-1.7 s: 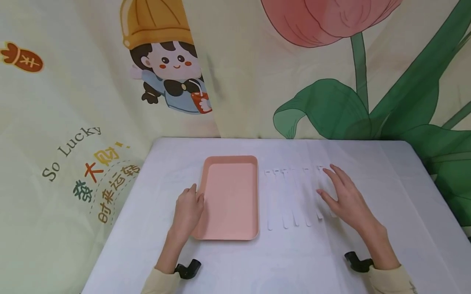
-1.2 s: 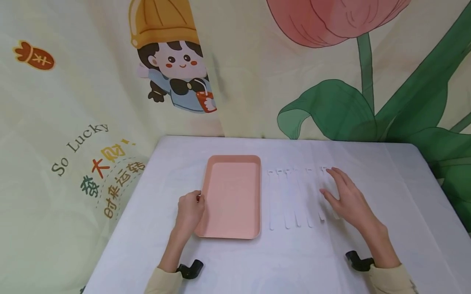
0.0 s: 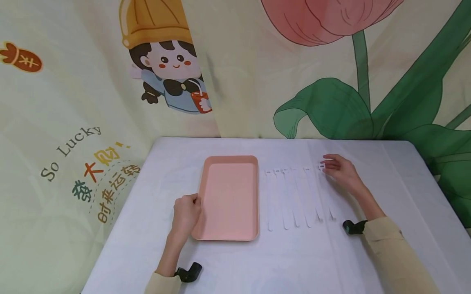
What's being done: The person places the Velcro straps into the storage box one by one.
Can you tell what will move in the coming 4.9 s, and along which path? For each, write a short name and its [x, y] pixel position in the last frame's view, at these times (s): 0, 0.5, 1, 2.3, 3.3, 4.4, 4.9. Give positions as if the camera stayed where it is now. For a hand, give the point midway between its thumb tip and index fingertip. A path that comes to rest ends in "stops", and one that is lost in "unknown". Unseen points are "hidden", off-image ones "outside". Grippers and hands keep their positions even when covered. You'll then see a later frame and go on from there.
white Velcro strap: [327, 193] [326, 193] [324, 194] [321, 195] [278, 198] [233, 192] [220, 193]
right hand: [310, 163] [310, 164] [306, 166] [303, 159] [264, 160] [224, 159] [211, 162]

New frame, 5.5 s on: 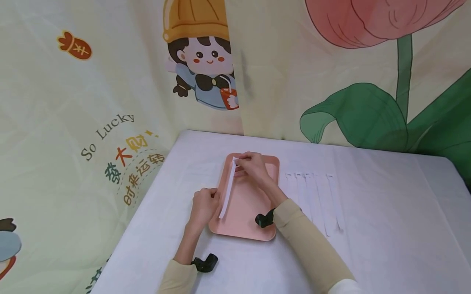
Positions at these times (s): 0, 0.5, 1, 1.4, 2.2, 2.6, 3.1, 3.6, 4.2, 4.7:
right hand: [224, 160] [218, 166] [218, 169] [221, 167] [230, 164] [242, 163] [267, 163] [293, 163] [296, 167] [295, 170]

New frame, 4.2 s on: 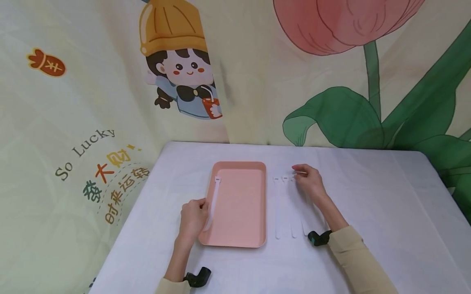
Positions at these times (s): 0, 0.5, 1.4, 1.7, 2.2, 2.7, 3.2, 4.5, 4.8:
white Velcro strap: [299, 207] [298, 207] [299, 205] [299, 204] [298, 205] [292, 208] [284, 207] [263, 206] [259, 205]
right hand: [282, 171] [282, 173] [283, 173] [283, 172] [285, 171] [282, 172] [276, 172] [254, 170] [251, 170]

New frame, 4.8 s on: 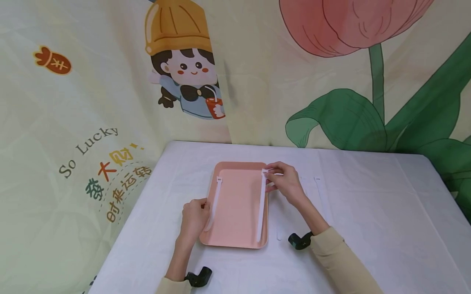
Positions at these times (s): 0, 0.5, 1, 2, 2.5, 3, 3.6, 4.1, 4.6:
white Velcro strap: [261, 206] [254, 205] [247, 204] [231, 202] [225, 204] stops
right hand: [253, 170] [245, 170] [239, 169] [223, 169] [218, 174] [216, 175] [216, 173] [219, 168] [226, 167]

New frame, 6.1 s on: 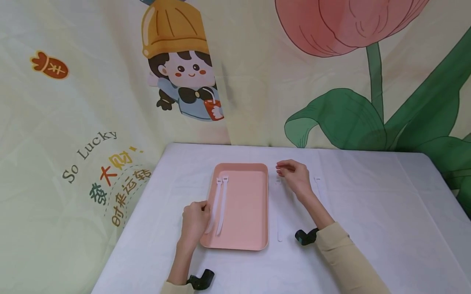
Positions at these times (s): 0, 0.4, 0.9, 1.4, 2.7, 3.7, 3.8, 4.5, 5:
white Velcro strap: [290, 207] [290, 207] [290, 207] [290, 207] [293, 208] [291, 205] [291, 204] [288, 203] [281, 202]
right hand: [266, 166] [274, 166] [275, 169] [275, 172] [277, 176] [276, 171] [276, 171] [274, 168] [268, 165]

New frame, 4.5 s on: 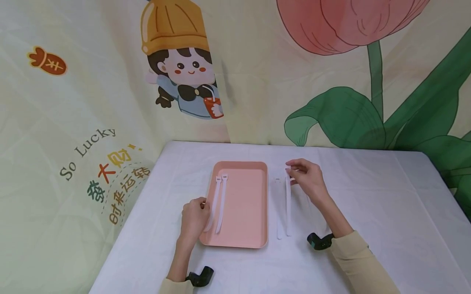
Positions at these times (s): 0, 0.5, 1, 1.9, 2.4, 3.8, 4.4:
white Velcro strap: [288, 201] [281, 200] [267, 198] [244, 199] [236, 201] [230, 209] [230, 210]
right hand: [274, 167] [268, 163] [256, 160] [234, 163] [227, 167] [221, 178] [223, 175]

